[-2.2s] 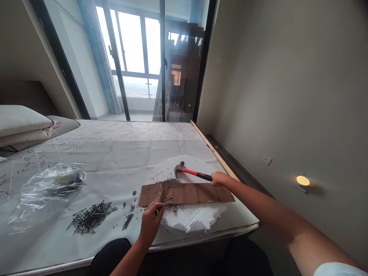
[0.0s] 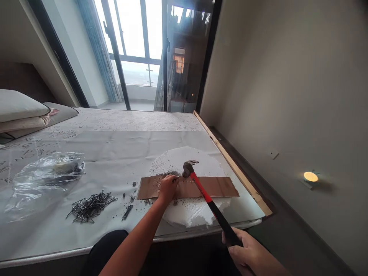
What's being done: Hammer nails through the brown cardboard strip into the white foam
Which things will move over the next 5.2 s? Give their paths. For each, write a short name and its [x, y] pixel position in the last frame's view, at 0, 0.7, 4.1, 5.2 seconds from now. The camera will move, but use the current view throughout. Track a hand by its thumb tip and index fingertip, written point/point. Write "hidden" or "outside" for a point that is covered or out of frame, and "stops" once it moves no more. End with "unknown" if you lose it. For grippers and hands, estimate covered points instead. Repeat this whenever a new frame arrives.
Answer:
claw hammer with red and black handle: [208, 199] [199, 198] [201, 207] [212, 198]
right hand: [225, 247]/[222, 244] [219, 243]/[215, 239] [219, 255]/[216, 249] [231, 249]/[230, 246]

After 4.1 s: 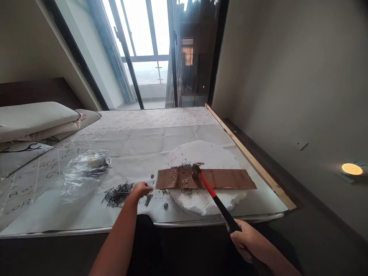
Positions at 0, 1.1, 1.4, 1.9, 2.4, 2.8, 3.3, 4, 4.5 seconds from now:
claw hammer with red and black handle: [213, 195] [224, 187] [222, 187] [219, 185] [214, 184] [216, 184] [213, 187] [215, 187] [217, 193]
right hand: [232, 238]/[230, 232] [244, 232]/[243, 231] [244, 233]/[241, 229] [241, 232]/[235, 226] [236, 228]/[232, 224] [238, 230]/[235, 225] [237, 230]/[233, 226] [236, 229]/[233, 225] [235, 233]/[233, 230]

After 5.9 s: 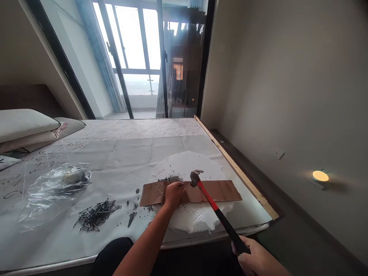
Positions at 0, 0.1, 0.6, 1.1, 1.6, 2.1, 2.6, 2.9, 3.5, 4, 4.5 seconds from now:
claw hammer with red and black handle: [214, 206] [214, 206] [208, 202] [207, 197] [202, 203] [202, 210] [203, 212] [203, 212] [203, 212] [203, 211] [215, 202]
thin metal nail: hidden hidden hidden hidden hidden hidden hidden hidden hidden [129, 212] [166, 186]
left hand: [184, 185]/[185, 185] [184, 186]/[185, 185] [184, 186]/[186, 186] [184, 187]/[186, 187] [183, 189]/[186, 190] [174, 185]/[178, 177] [125, 203]/[128, 200] [129, 222]/[127, 226] [128, 225]/[127, 227] [128, 212]/[125, 216] [166, 192]/[166, 190]
right hand: [238, 260]/[236, 255] [238, 259]/[236, 254] [234, 255]/[228, 247] [230, 250]/[225, 246] [225, 253]/[224, 249] [227, 258]/[223, 251] [223, 262]/[221, 258] [223, 262]/[220, 258] [223, 261]/[221, 257] [226, 260]/[221, 253] [240, 256]/[232, 248]

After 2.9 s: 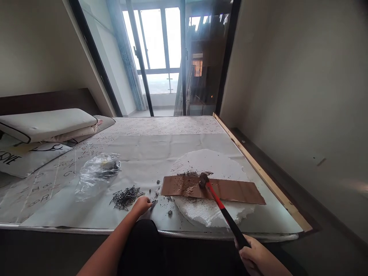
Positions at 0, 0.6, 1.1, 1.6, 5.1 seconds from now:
claw hammer with red and black handle: [221, 205] [221, 205] [222, 204] [235, 197] hidden
thin metal nail: hidden hidden [152, 196] [186, 178] hidden
left hand: [151, 205]/[150, 208] [151, 207]/[150, 209] [151, 196]/[149, 199] [185, 182]/[186, 181] [191, 175]/[195, 170]
right hand: [241, 253]/[237, 250] [240, 252]/[238, 248] [243, 252]/[239, 245] [260, 251]/[251, 242] unknown

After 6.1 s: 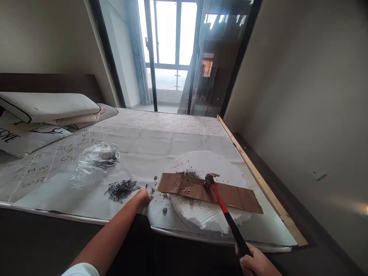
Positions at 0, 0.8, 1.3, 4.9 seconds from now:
claw hammer with red and black handle: [225, 210] [240, 208] [239, 209] [226, 215]
left hand: [150, 200]/[149, 199] [207, 181]/[209, 183] [206, 180]/[209, 181] [148, 184]/[147, 186]
right hand: [238, 258]/[237, 257] [262, 269]/[254, 261] [263, 267]/[255, 260] [239, 266]/[235, 262]

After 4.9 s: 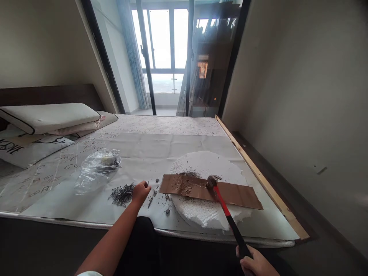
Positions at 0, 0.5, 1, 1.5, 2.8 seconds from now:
claw hammer with red and black handle: [227, 212] [237, 205] [239, 206] [234, 199] [235, 195]
thin metal nail: [150, 187] [209, 179] [209, 178] [209, 178] [208, 181]
left hand: [150, 187]/[149, 189] [206, 181]/[208, 182] [207, 182]/[210, 182] [207, 180]/[210, 181] [206, 185]/[209, 186]
right hand: [240, 261]/[237, 258] [252, 257]/[248, 253] [257, 259]/[254, 256] [259, 256]/[251, 247] [253, 248]/[249, 243]

